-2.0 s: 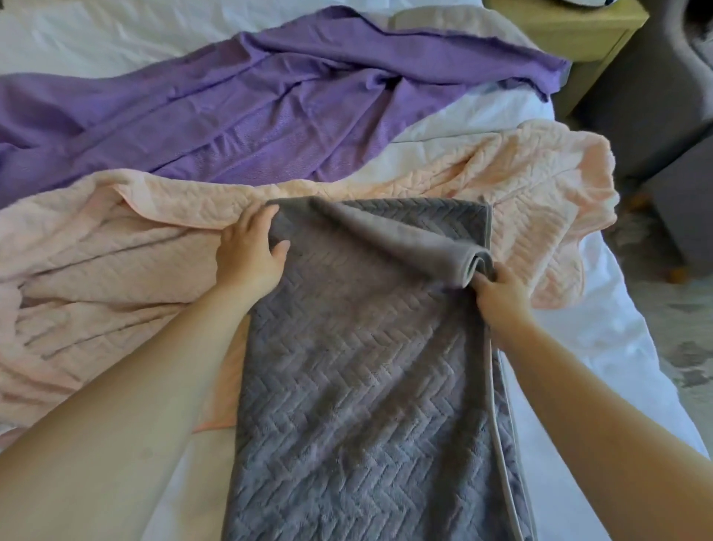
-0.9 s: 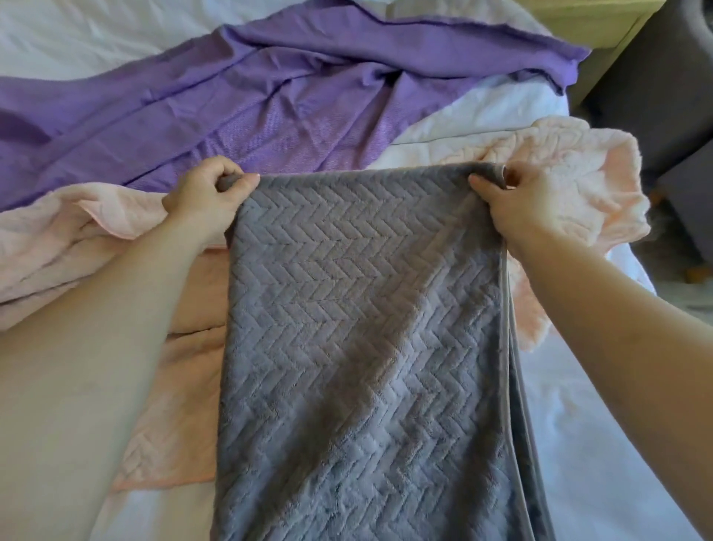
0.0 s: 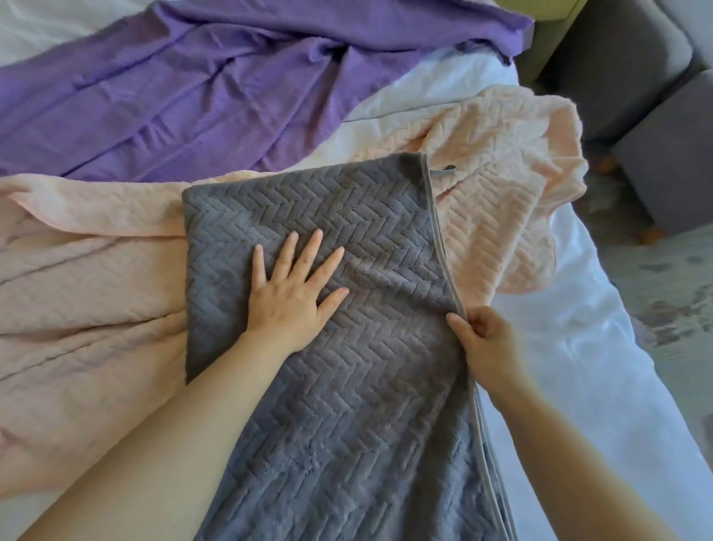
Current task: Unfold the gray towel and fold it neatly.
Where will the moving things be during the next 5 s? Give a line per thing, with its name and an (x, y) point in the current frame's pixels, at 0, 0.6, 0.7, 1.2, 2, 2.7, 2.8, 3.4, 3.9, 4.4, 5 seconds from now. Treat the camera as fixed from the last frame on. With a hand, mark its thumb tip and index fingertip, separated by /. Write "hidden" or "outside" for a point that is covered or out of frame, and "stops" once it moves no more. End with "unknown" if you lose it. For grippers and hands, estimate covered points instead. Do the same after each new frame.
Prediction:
gray towel: (340, 368) (341, 416) (344, 429) (346, 443) outside outside outside outside (345, 469) (352, 446) (347, 467)
left hand: (341, 286)/(334, 243) (384, 376)/(376, 326) (387, 400)/(379, 348) (366, 490)/(360, 430) outside outside outside outside (212, 534)/(196, 521) outside/(344, 481) outside
right hand: (448, 311)/(454, 326) (473, 395)/(469, 408) (457, 427)/(447, 449) (483, 480)/(490, 500) outside outside outside outside (499, 490)/(496, 465) (491, 441)/(505, 448) outside

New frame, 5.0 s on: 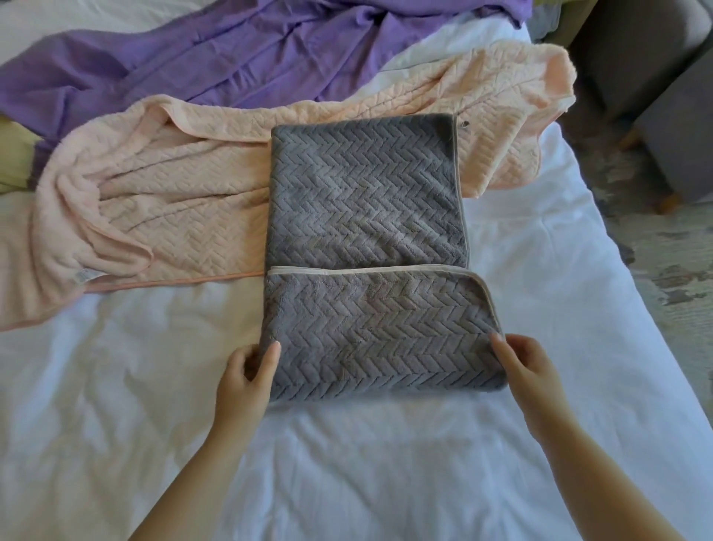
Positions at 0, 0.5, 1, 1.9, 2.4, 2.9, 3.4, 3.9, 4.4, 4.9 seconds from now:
gray towel: (373, 259) (369, 276) (366, 349) (366, 350) (367, 341) (366, 345) (369, 433) (375, 380) (365, 338) (368, 325)
left hand: (277, 345)/(271, 356) (264, 352)/(252, 350) (265, 457)/(238, 462) (290, 377)/(277, 355) (314, 402)/(308, 359) (283, 524)/(297, 448) outside/(275, 530) (240, 331)/(249, 336) (253, 295)/(251, 291) (271, 283)/(262, 292)
right hand: (493, 333)/(495, 340) (500, 350)/(503, 356) (494, 424)/(502, 434) (465, 356)/(481, 329) (421, 399)/(435, 355) (471, 491)/(456, 428) outside/(518, 527) (517, 319)/(513, 330) (469, 286)/(468, 292) (458, 271)/(461, 286)

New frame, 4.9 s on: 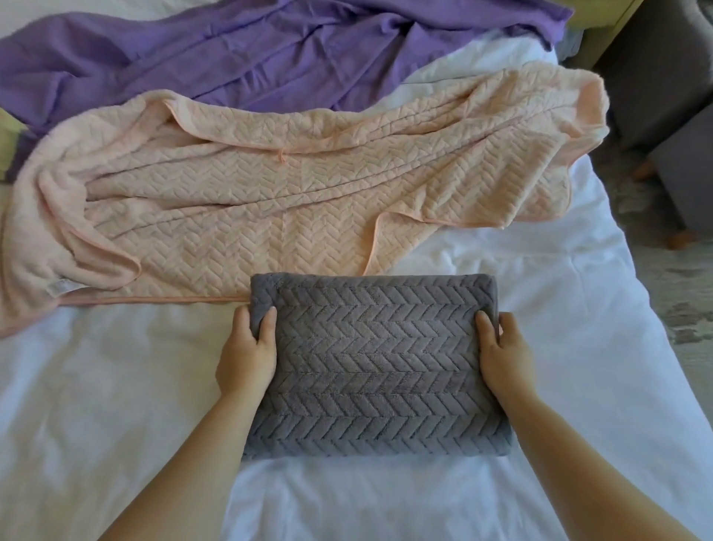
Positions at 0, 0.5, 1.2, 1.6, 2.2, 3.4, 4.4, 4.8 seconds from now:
gray towel: (377, 364) (374, 360) (374, 363) (376, 356) (403, 419) (541, 481) (582, 523) (560, 508)
left hand: (271, 309)/(261, 317) (361, 334)/(357, 293) (343, 382)/(335, 338) (275, 351)/(245, 348) outside/(316, 519) outside/(480, 507) outside outside
right hand: (480, 311)/(482, 326) (397, 318)/(404, 278) (414, 378)/(429, 336) (490, 399)/(509, 392) (438, 537)/(460, 503) outside outside outside

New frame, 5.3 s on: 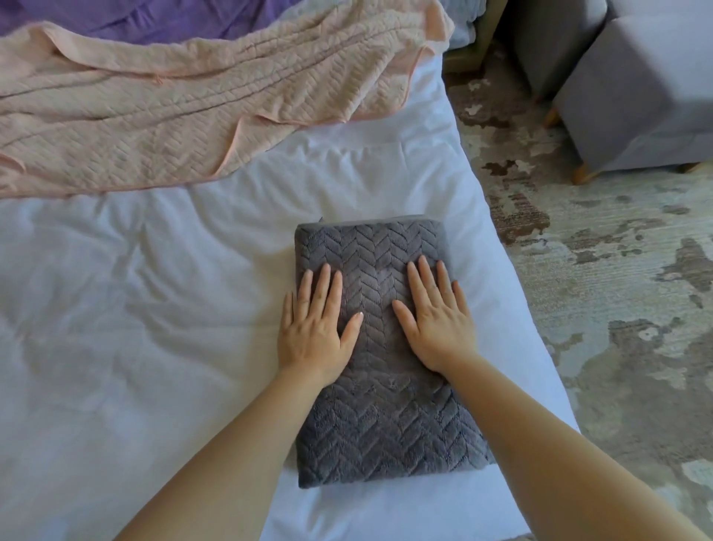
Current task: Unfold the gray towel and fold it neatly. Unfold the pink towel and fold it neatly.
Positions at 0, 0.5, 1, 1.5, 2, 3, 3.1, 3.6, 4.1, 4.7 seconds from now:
gray towel: (381, 346) (387, 354) (361, 256) (361, 256) (361, 256) (361, 256) (361, 256) (361, 256) (361, 256) hidden
pink towel: (173, 114) (173, 114) (173, 114) (173, 114) (173, 114) (37, 90) (109, 72) outside (43, 24) outside
left hand: (356, 313)/(332, 271) (347, 259)/(327, 223) (210, 271)/(200, 245) (40, 264)/(22, 234) (57, 276)/(52, 251) outside outside unknown
right hand: (397, 299)/(413, 261) (394, 251)/(407, 220) (366, 243)/(378, 219) (182, 251)/(196, 230) (152, 196)/(165, 167) outside unknown

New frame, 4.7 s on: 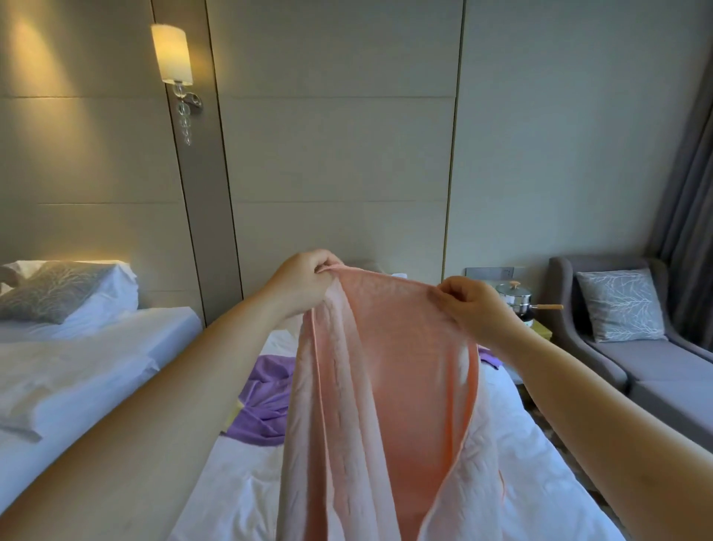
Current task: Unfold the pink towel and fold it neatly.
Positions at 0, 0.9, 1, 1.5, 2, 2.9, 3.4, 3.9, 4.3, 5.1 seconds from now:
pink towel: (388, 407) (379, 408) (373, 407) (379, 410) (386, 433) (358, 403) (349, 405) (360, 431) (383, 447) (334, 427)
left hand: (328, 273)/(347, 272) (340, 234)/(355, 232) (328, 225)/(343, 220) (348, 318)/(331, 283) (388, 347)/(382, 353) (345, 257)/(348, 251) (345, 261)/(349, 254) (341, 328)/(337, 289) (364, 317)/(364, 325) (277, 296)/(287, 292)
right hand: (431, 288)/(434, 307) (364, 353)/(383, 361) (368, 354)/(379, 361) (382, 308)/(380, 316) (387, 333)/(382, 340) (407, 336)/(386, 325) (363, 354)/(366, 361) (386, 327)/(382, 330) (384, 378)/(391, 380) (411, 376)/(416, 380)

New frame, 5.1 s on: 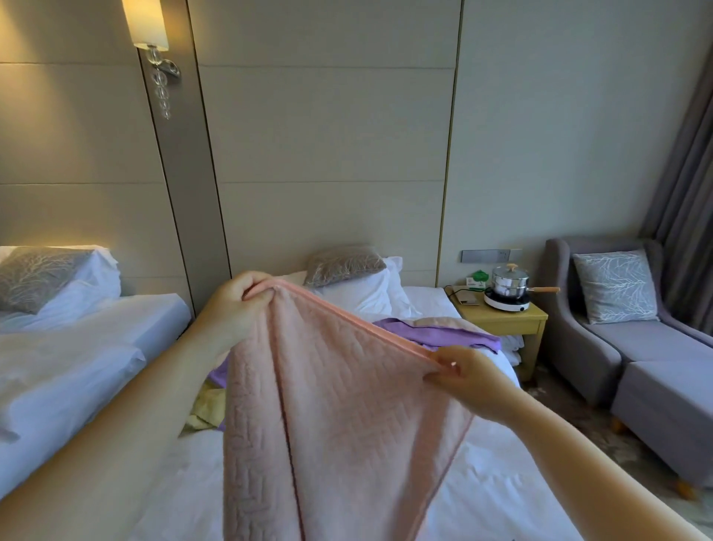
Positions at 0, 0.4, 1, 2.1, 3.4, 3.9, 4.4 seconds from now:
pink towel: (334, 424) (369, 463) (368, 442) (351, 439) (360, 419) (360, 451) (391, 461)
left hand: (271, 288)/(283, 284) (381, 372)/(382, 335) (390, 326)/(394, 324) (368, 285)/(372, 282) (337, 260)/(332, 254) (331, 343)/(329, 308) (392, 380)/(407, 371)
right hand: (427, 376)/(433, 381) (383, 348)/(378, 341) (402, 326)/(407, 319) (389, 363)/(392, 361) (442, 398)/(434, 393) (443, 368)/(413, 363) (410, 378)/(391, 357)

